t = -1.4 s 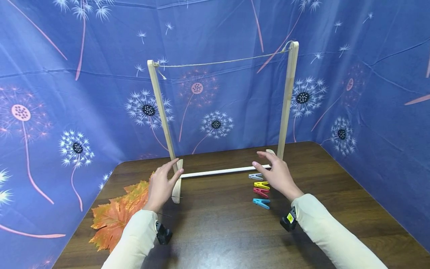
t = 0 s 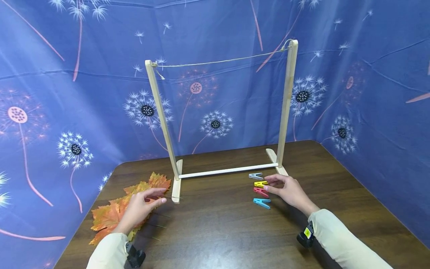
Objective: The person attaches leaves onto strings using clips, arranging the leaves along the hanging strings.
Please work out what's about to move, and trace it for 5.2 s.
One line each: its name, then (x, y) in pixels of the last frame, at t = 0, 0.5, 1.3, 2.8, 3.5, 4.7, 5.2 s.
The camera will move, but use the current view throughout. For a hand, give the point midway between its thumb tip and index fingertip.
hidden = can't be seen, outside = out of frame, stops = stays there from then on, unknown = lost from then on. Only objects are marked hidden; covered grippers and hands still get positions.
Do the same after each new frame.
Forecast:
turquoise clothespin: (261, 203) (261, 203) (261, 203) (263, 197) (264, 181) (251, 155) (240, 135)
orange maple leaf: (108, 223) (108, 223) (108, 223) (110, 223) (128, 222) (164, 194) (176, 174)
left hand: (169, 195) (164, 214) (156, 242) (155, 230) (161, 211) (183, 161) (186, 140)
right hand: (269, 185) (269, 197) (270, 206) (270, 202) (272, 184) (256, 156) (247, 136)

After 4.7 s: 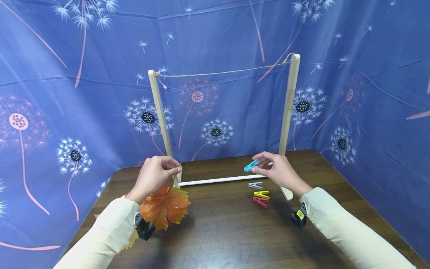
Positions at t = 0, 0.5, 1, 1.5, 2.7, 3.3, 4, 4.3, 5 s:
turquoise clothespin: (252, 165) (241, 145) (231, 129) (223, 112) (196, 68) (186, 67) (183, 75) (183, 75) (187, 82)
orange maple leaf: (165, 206) (177, 186) (183, 170) (189, 155) (190, 130) (189, 125) (187, 123) (184, 121) (181, 128)
left hand: (183, 170) (187, 148) (185, 130) (189, 114) (186, 89) (185, 85) (185, 85) (185, 86) (184, 91)
right hand: (257, 166) (248, 146) (237, 127) (229, 109) (200, 63) (192, 62) (190, 68) (189, 68) (195, 67)

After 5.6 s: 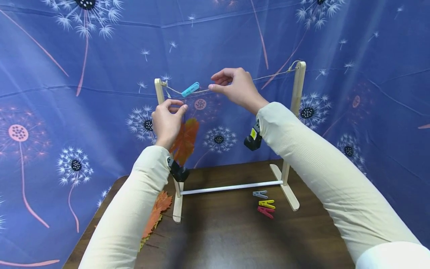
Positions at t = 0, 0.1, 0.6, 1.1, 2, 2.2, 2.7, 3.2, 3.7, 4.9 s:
orange maple leaf: hidden hidden (132, 263) (132, 263) (132, 263) (132, 263) (132, 263) (132, 263) (132, 263) (124, 249)
left hand: (187, 102) (187, 104) (187, 113) (182, 131) (169, 175) (167, 185) (164, 204) (163, 224) (162, 240) (161, 251)
right hand: (214, 81) (218, 84) (231, 99) (243, 119) (265, 156) (267, 163) (274, 179) (277, 194) (278, 207) (275, 216)

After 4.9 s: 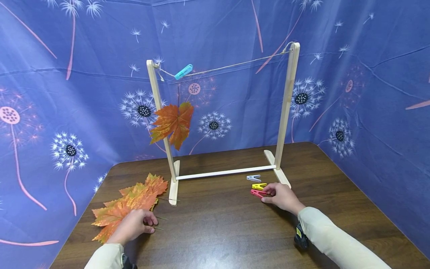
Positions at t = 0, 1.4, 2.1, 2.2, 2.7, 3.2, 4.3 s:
red clothespin: (258, 194) (261, 185) (260, 172) (260, 169) (256, 154) (249, 139) (231, 104)
orange maple leaf: (115, 218) (112, 217) (139, 212) (143, 210) (162, 202) (173, 192) (195, 154)
left hand: (158, 232) (161, 220) (169, 197) (169, 194) (176, 177) (188, 163) (205, 123)
right hand: (267, 199) (269, 191) (268, 175) (268, 172) (264, 155) (256, 138) (238, 102)

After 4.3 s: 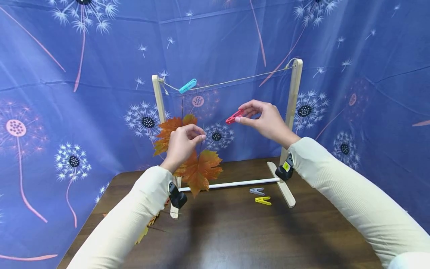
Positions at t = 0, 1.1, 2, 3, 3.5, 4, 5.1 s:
red clothespin: (234, 117) (218, 81) (209, 83) stops
orange maple leaf: (199, 170) (208, 140) (210, 133) (208, 134) (204, 135) (204, 136) (201, 134)
left hand: (208, 135) (211, 101) (210, 95) (209, 97) (208, 99) (208, 102) (197, 133)
right hand: (241, 114) (226, 75) (218, 76) (216, 77) (222, 75) (230, 79) (248, 119)

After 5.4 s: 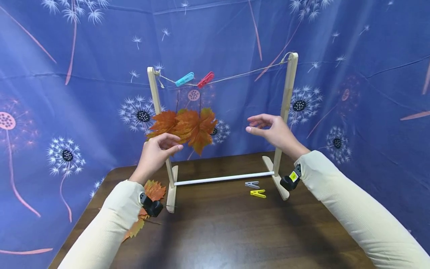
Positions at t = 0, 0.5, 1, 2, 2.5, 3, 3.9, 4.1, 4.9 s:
yellow clothespin: (257, 194) (257, 194) (257, 194) (257, 194) (257, 194) (257, 193) (259, 190) (259, 189) (261, 180)
orange maple leaf: (136, 226) (136, 226) (136, 226) (136, 226) (136, 226) (124, 216) (129, 208) (130, 209) (147, 211)
left hand: (184, 144) (171, 173) (165, 194) (159, 226) (158, 228) (158, 228) (160, 223) (161, 220) (166, 202)
right hand: (252, 124) (265, 143) (269, 160) (269, 189) (268, 193) (266, 196) (267, 195) (267, 193) (267, 182)

